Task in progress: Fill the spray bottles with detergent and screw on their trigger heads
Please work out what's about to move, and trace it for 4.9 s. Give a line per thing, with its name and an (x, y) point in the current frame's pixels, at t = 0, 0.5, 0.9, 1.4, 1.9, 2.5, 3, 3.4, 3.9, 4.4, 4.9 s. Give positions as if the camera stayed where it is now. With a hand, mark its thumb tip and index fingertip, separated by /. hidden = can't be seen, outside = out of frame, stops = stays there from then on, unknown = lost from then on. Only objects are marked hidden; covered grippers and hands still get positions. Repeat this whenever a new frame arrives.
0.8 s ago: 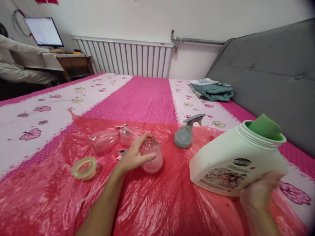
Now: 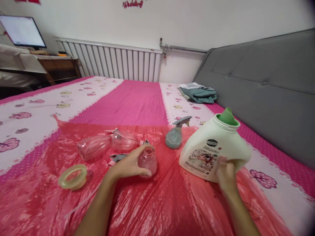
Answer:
large pale green detergent jug: (213, 149) (213, 150) (212, 148) (216, 152) (213, 152) (209, 151) (211, 155) (211, 155) (211, 155) (209, 151) (210, 150)
translucent yellow-green detergent cap: (73, 178) (73, 178) (73, 178) (73, 178) (76, 181) (155, 121) (247, 124) (245, 127) (242, 129) (235, 119) (234, 117)
left hand: (152, 174)/(154, 150) (150, 175)/(153, 150) (147, 165)/(148, 142) (71, 152)/(77, 144) (85, 182)/(74, 169) (156, 133)/(159, 109) (242, 129)/(251, 119) (256, 143)/(252, 123) (242, 136)/(265, 134) (243, 124)/(251, 117) (246, 117)/(234, 113)
right hand: (219, 154)/(217, 150) (203, 156)/(211, 151) (201, 152)/(214, 147) (202, 157)/(211, 153) unknown

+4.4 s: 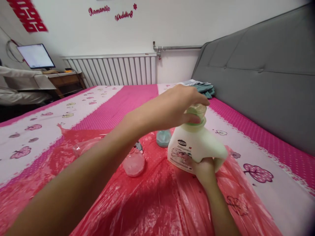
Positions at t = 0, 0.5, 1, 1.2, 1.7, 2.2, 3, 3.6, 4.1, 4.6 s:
pink and grey trigger head: (111, 161) (111, 161) (111, 161) (111, 161) (111, 161) (111, 161) (105, 136) (99, 110) (122, 136) (127, 146)
left hand: (199, 118)/(209, 111) (201, 112)/(196, 108) (210, 116)/(203, 114) (202, 115)/(199, 116) (165, 101)/(169, 88) (102, 160)/(100, 161) unknown
right hand: (182, 155)/(195, 146) (183, 153)/(196, 145) (183, 154)/(194, 145) (184, 153)/(193, 145) (187, 153)/(198, 148) (188, 155)/(204, 149) (195, 158)/(204, 149) (195, 158)/(202, 149) (194, 158)/(201, 151) (196, 158)/(209, 149)

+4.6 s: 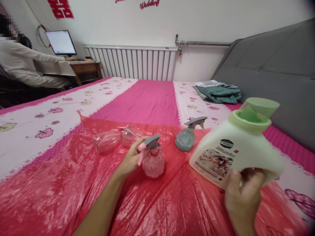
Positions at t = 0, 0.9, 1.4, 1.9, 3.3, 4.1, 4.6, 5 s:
round pink spray bottle: (154, 164) (155, 165) (154, 165) (154, 166) (161, 166) stops
pink and grey trigger head: (151, 143) (154, 147) (155, 145) (155, 146) (169, 145) stops
left hand: (151, 148)/(156, 141) (156, 153)/(158, 145) (157, 151)/(163, 146) (156, 151)/(160, 149) (163, 178)/(165, 149) (163, 178)/(163, 144) stops
right hand: (233, 170)/(246, 162) (251, 178)/(277, 174) unknown

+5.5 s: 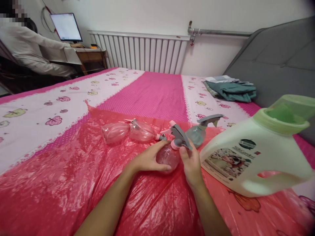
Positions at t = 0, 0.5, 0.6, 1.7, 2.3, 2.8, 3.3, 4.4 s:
pink and grey trigger head: (180, 136) (182, 139) (182, 139) (167, 139) (163, 136) (164, 136) (166, 136) (166, 140)
left hand: (172, 172)/(172, 141) (172, 172)/(174, 140) (172, 172)/(174, 141) (167, 150)/(167, 142) (163, 148)/(164, 142) (168, 150)/(166, 144) (163, 145)/(167, 139) (165, 144)/(170, 138)
right hand: (178, 146)/(177, 140) (173, 148)/(178, 141) (173, 149)/(179, 142) (165, 157)/(169, 142) (162, 163)/(164, 142) stops

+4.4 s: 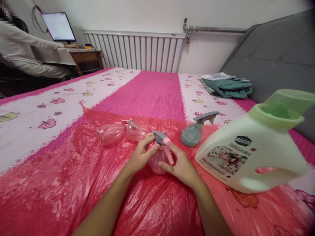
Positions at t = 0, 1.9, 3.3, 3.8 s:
pink and grey trigger head: (161, 140) (163, 142) (167, 140) (169, 140)
left hand: (161, 144)/(165, 138) (160, 146)/(167, 142) (168, 169)/(171, 143) (167, 169)/(171, 143)
right hand: (157, 163)/(159, 142) (163, 147)/(167, 137) (165, 151)/(163, 146) (160, 151)/(160, 141)

